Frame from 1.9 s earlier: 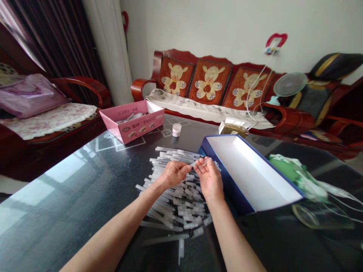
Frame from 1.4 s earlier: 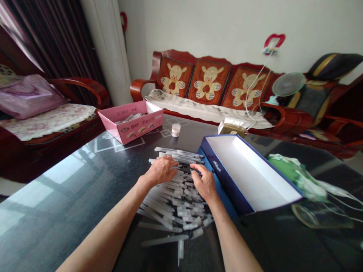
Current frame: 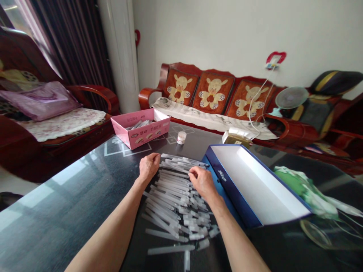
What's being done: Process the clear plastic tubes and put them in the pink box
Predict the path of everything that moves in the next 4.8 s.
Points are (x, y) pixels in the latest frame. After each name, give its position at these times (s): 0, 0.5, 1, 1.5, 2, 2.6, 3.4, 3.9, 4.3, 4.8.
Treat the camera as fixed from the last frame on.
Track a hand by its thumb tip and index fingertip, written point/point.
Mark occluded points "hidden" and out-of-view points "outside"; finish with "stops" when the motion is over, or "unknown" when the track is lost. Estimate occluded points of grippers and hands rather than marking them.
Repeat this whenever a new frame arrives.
left hand: (159, 156)/(160, 156) (187, 168)/(189, 158) (192, 173)/(191, 169) (190, 172)/(187, 172) (192, 174)/(188, 172) (190, 173)/(187, 172) (191, 175)/(187, 173) (191, 175)/(187, 174) (191, 176)/(187, 174) (189, 173)/(186, 172)
right hand: (191, 174)/(188, 173) (197, 173)/(196, 172) (198, 171)/(195, 174) (196, 172)/(194, 169) (196, 172)/(193, 170) (195, 173)/(193, 170) (196, 171)/(194, 176) (197, 170)/(193, 178) (199, 169)/(193, 177) (196, 174)/(194, 173)

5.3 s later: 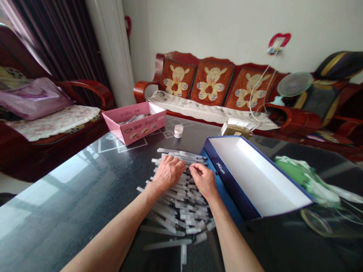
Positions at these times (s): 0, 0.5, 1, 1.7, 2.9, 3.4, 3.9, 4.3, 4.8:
translucent plastic pen tube: (174, 163) (172, 164) (171, 163) (166, 157) (187, 161) (196, 167) (197, 168) (193, 165) (189, 166)
left hand: (186, 168)/(183, 167) (187, 168)/(183, 167) (186, 166)/(183, 165) (175, 159)/(179, 156) (187, 162)/(188, 166) (194, 181)/(203, 188) (184, 166)/(193, 161) (190, 169)/(192, 166) (191, 168)/(189, 168)
right hand: (192, 167)/(189, 169) (198, 166)/(196, 170) (192, 167)/(188, 166) (198, 170)/(194, 168) (196, 161)/(192, 159) (199, 162)/(199, 163) (200, 160)/(202, 158) (192, 164)/(194, 164) (194, 162)/(191, 163)

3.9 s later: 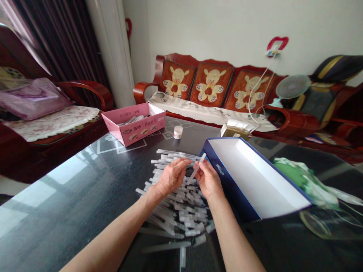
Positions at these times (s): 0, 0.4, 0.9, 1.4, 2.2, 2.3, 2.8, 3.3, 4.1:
translucent plastic pen tube: (196, 169) (192, 166) (188, 168) (189, 169) (191, 171) (191, 171) (192, 172) stops
left hand: (184, 168)/(193, 163) (190, 170)/(192, 167) (190, 169)/(189, 170) (193, 170)/(192, 169) (197, 168)/(193, 176) (196, 169)/(193, 175) (194, 174)/(195, 176) (197, 171)/(190, 182) (198, 170)/(196, 180)
right hand: (200, 162)/(202, 159) (191, 165)/(194, 165) (193, 163)/(191, 164) (197, 162)/(194, 163) (199, 163)/(195, 163) (200, 163)/(195, 161) (200, 162)/(195, 165) (200, 162)/(196, 164) (207, 160)/(202, 162)

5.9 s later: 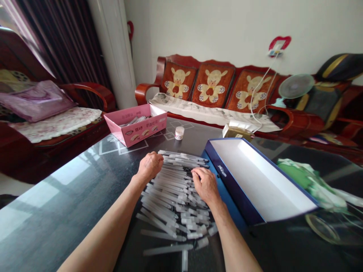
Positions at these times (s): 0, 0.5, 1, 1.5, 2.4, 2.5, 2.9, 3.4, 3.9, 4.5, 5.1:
translucent plastic pen tube: hidden hidden hidden (184, 169) (180, 170) (180, 170) (178, 171) stops
left hand: (161, 161)/(162, 161) (162, 163)/(163, 165) (161, 166)/(163, 168) (171, 169)/(171, 168) (192, 175)/(191, 174) (192, 175)/(191, 175) (192, 175)/(189, 179) (193, 175)/(191, 175) (192, 176)/(189, 178) (190, 173)/(188, 173) (189, 173)/(192, 168)
right hand: (194, 173)/(190, 173) (194, 173)/(190, 177) (194, 173)/(191, 177) (200, 168)/(193, 167) (197, 166)/(192, 178) (196, 166)/(192, 177) (196, 168)/(194, 179) (196, 166)/(196, 180) (197, 168)/(195, 178) (193, 175)/(192, 174) (193, 170)/(192, 172)

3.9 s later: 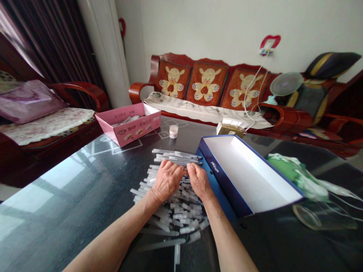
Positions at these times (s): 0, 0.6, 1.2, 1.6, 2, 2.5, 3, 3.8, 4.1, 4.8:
translucent plastic pen tube: (171, 167) (170, 167) (170, 167) (165, 169) (161, 166) (155, 155) (163, 153) (182, 169) (179, 165) (181, 171)
left hand: (185, 172)/(183, 175) (183, 170)/(182, 170) (182, 170)/(185, 164) (182, 168)/(181, 166) (178, 165)/(176, 168) (167, 156)/(172, 153) (171, 150)/(166, 150) (185, 168)/(182, 173) (184, 167)/(180, 170) (188, 165)/(187, 177)
right hand: (189, 164)/(188, 174) (186, 171)/(185, 171) (186, 167)/(185, 169) (199, 162)/(196, 164) (193, 165)/(191, 159) (192, 168)/(189, 167) (199, 159)/(193, 158) (192, 161)/(193, 156) (190, 160)/(189, 161) (193, 160)/(191, 161)

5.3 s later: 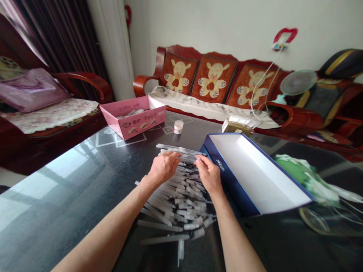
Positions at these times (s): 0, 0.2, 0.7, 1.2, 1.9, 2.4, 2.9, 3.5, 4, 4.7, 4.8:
left hand: (180, 159)/(182, 157) (179, 163)/(181, 162) (180, 165)/(179, 168) (177, 163)/(175, 169) (166, 151)/(168, 154) (183, 161)/(186, 153) (186, 162)/(185, 160) (186, 163)/(182, 163) stops
right hand: (197, 160)/(195, 157) (193, 168)/(188, 163) (187, 169)/(182, 166) (191, 167)/(186, 171) (202, 168)/(199, 167) (195, 160)/(194, 159) (193, 158)/(190, 161) (191, 163)/(188, 159) (191, 163)/(189, 163) (193, 161)/(191, 160) (193, 160)/(190, 166)

